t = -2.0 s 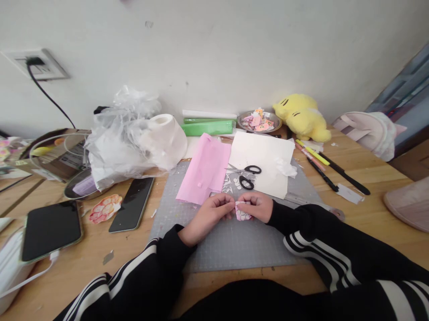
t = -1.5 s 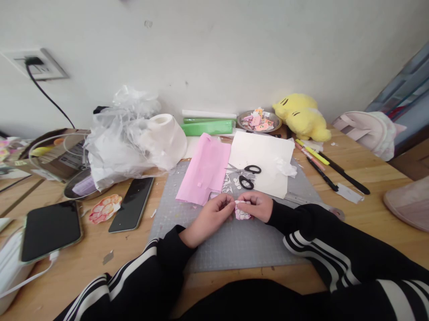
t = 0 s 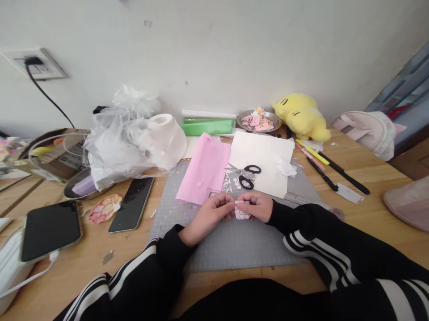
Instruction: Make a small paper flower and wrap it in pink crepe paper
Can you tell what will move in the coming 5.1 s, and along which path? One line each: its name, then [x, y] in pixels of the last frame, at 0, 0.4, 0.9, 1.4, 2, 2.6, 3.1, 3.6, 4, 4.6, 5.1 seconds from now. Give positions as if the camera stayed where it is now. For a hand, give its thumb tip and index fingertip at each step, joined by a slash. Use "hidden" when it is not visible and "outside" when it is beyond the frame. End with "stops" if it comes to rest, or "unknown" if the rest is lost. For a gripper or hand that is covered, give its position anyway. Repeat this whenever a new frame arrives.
small pink-and-white patterned paper cutout: [242, 211] [242, 212] [244, 211] [244, 212] [244, 209] [244, 206] [244, 204] stops

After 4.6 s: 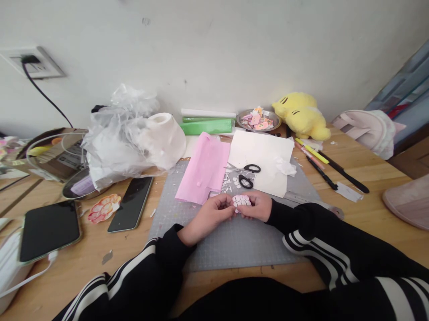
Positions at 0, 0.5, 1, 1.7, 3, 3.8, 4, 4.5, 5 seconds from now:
left hand: [239, 208]/[235, 211] [237, 204]/[237, 208] [238, 207]/[236, 209] [237, 204]/[236, 208] [237, 203]/[234, 206] [234, 199]/[233, 206] [234, 198]/[233, 205] [236, 201]/[234, 207] [237, 207]/[237, 209]

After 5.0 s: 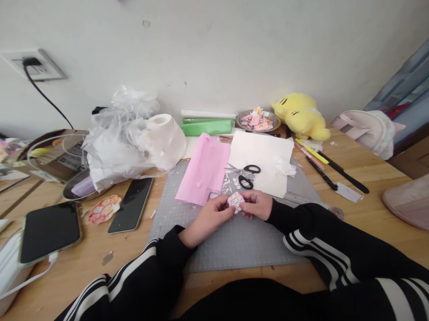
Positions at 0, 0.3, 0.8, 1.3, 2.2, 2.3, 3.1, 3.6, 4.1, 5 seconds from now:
small pink-and-white patterned paper cutout: [236, 202] [235, 204] [236, 203] [236, 203] [235, 200] [236, 200] [237, 196] [236, 197] [231, 192] [230, 196]
left hand: [237, 208]/[237, 210] [231, 196]/[231, 206] [233, 197]/[230, 206] [232, 200]/[231, 206] [235, 202]/[231, 208] [234, 201]/[230, 208] [235, 201]/[232, 207] [238, 205]/[236, 206] [233, 199]/[232, 205] [236, 202]/[234, 205]

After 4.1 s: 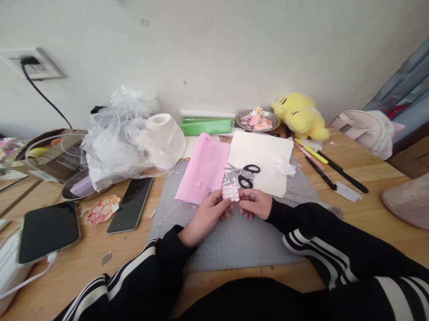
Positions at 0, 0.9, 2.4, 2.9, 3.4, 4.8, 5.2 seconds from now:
small pink-and-white patterned paper cutout: [231, 192] [229, 195] [230, 205] stops

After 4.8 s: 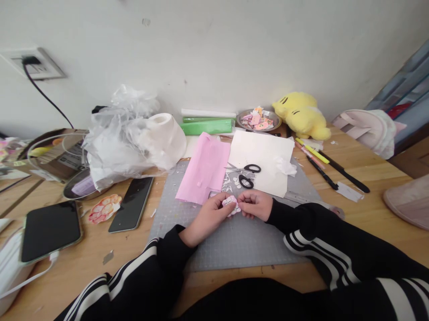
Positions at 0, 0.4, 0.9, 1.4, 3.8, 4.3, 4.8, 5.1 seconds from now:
small pink-and-white patterned paper cutout: [232, 205] [231, 204] [232, 210] [235, 214] [258, 180] [247, 207] stops
right hand: [236, 206]/[239, 207] [238, 205]/[239, 206] [239, 211]/[241, 211] [235, 206]/[239, 208] [262, 174]/[264, 176] [247, 199]/[247, 200] [246, 193]/[249, 195] [249, 176]/[251, 172]

